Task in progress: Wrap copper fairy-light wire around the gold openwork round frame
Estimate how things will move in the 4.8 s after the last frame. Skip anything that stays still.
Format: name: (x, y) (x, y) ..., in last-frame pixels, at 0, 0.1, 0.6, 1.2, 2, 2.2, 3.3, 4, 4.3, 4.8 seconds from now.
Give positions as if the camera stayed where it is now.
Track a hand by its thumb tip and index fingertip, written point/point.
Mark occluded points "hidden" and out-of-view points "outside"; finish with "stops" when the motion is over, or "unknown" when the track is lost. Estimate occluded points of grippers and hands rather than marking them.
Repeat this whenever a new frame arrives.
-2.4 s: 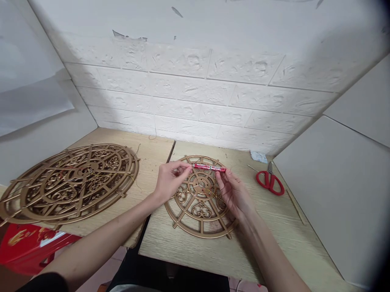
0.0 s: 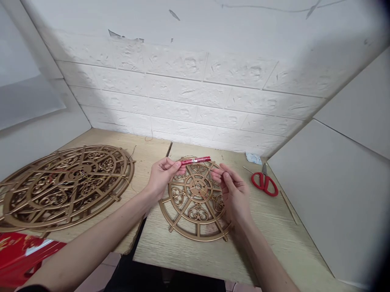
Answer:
red pen-shaped tool: (195, 161) (195, 161) (199, 167) (203, 171) (203, 171) (203, 171) (200, 172) (171, 174) (167, 174) (166, 172)
thin copper wire: (214, 164) (216, 165) (219, 168) hidden hidden hidden hidden (215, 159) (213, 158) (229, 175)
left hand: (183, 163)/(178, 167) (183, 163)/(178, 167) (188, 167)/(181, 171) (191, 170)/(183, 174) (190, 169)/(184, 172) (190, 169)/(183, 171) (188, 168)/(182, 170) (177, 160)/(176, 157) (174, 158)/(175, 156) (173, 157)/(174, 156)
right hand: (223, 172)/(222, 165) (227, 171)/(226, 167) (224, 173)/(223, 173) (220, 173)/(219, 176) (221, 175)/(219, 174) (220, 176)/(218, 175) (217, 177)/(214, 175) (232, 170)/(228, 168) (219, 175)/(216, 171) (244, 168)/(242, 167)

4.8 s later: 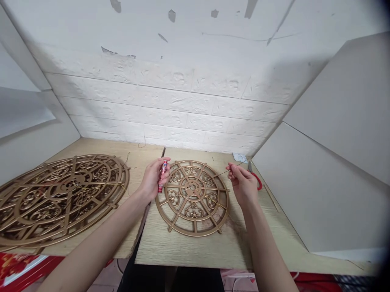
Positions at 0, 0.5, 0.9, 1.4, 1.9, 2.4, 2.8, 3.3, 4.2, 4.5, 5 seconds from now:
red pen-shaped tool: (162, 175) (170, 178) (176, 181) (176, 190) (177, 191) (175, 173) (174, 176) (174, 175) (181, 195) stops
thin copper wire: (219, 174) (225, 172) (221, 166) (188, 176) (190, 175) (191, 171) (188, 175) (188, 177) (189, 175) (188, 175) (196, 169)
left hand: (168, 161)/(169, 160) (178, 165)/(182, 165) (183, 170)/(185, 167) (190, 176)/(188, 170) (189, 176)/(189, 169) (186, 172)/(188, 167) (188, 174)/(188, 174) (187, 173)/(185, 175) (189, 178)/(190, 171) (189, 179)/(189, 172) (189, 180)/(189, 178)
right hand: (231, 166)/(230, 165) (240, 166)/(243, 165) (231, 155)/(234, 154) (191, 175)/(189, 175) (193, 175)/(191, 174) (197, 172)/(194, 171) (190, 177)/(186, 176) (190, 175)/(190, 180) (191, 175)/(189, 177) stops

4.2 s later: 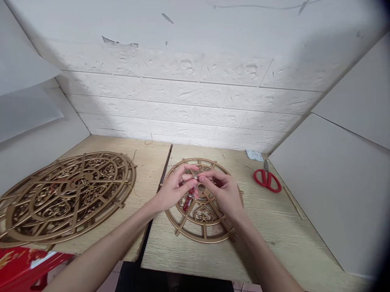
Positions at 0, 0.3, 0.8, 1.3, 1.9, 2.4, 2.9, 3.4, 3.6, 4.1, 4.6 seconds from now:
red pen-shaped tool: (189, 199) (188, 199) (189, 201) (175, 176) (173, 176) (178, 177) (180, 176) (180, 175) (179, 176) (177, 176) (175, 173)
thin copper wire: (198, 177) (197, 177) (206, 170) (213, 164) (187, 188) hidden hidden hidden hidden (190, 159) (200, 163)
left hand: (197, 180)/(199, 171) (198, 181)/(198, 173) (198, 182)/(198, 179) (176, 158)/(171, 159) (172, 160)/(166, 162) (175, 161)/(168, 164) (176, 162)/(169, 165) (178, 162)/(171, 167) (178, 162)/(172, 167) (174, 160)/(168, 163) (169, 160)/(165, 162)
right hand: (200, 177)/(198, 178) (199, 177)/(197, 178) (199, 178)/(196, 178) (223, 169)/(222, 175) (191, 192)/(186, 191) (188, 194)/(185, 197) (191, 190)/(188, 194) (191, 195)/(181, 186) (190, 196)/(180, 189) (195, 183)/(194, 173) (227, 166)/(226, 162)

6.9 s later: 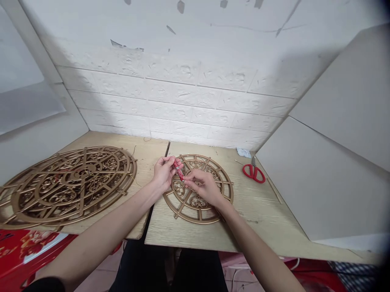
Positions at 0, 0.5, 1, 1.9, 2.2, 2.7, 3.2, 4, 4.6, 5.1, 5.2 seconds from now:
red pen-shaped tool: (179, 170) (179, 164) (185, 167) (187, 169) (185, 168) (186, 154) (186, 158) (187, 159) (185, 157) stops
left hand: (175, 157)/(171, 159) (174, 153)/(169, 156) (178, 161)/(171, 158) (178, 162)/(171, 161) (178, 162)/(172, 161) (180, 147)/(174, 148) (181, 151)/(175, 153) (181, 153)/(174, 153) (177, 151)/(171, 152) stops
right hand: (186, 182)/(184, 182) (185, 177)/(184, 172) (195, 177)/(193, 172) (196, 177)/(195, 172) (194, 177)/(194, 174) (194, 158)/(193, 156) (195, 162)/(193, 159) (195, 163)/(193, 162) (196, 162)/(192, 157) (199, 161)/(201, 153) (200, 161)/(203, 155)

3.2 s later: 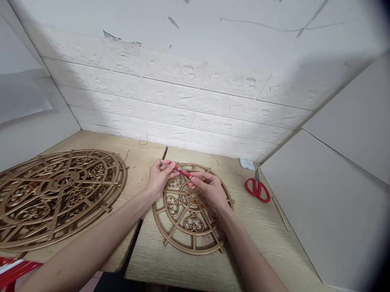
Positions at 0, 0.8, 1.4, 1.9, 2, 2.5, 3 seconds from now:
right hand: (192, 179)/(190, 174) (192, 180)/(190, 177) (193, 179)/(189, 172) (197, 180)/(200, 168) (198, 179)/(202, 172) (192, 178)/(191, 178) (193, 177)/(193, 177)

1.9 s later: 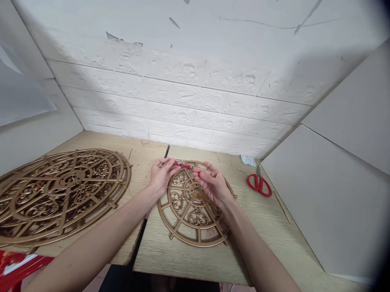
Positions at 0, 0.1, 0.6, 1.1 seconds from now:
right hand: (200, 174)/(202, 163) (201, 174)/(205, 167) (195, 173)/(194, 173) (196, 173)/(196, 173)

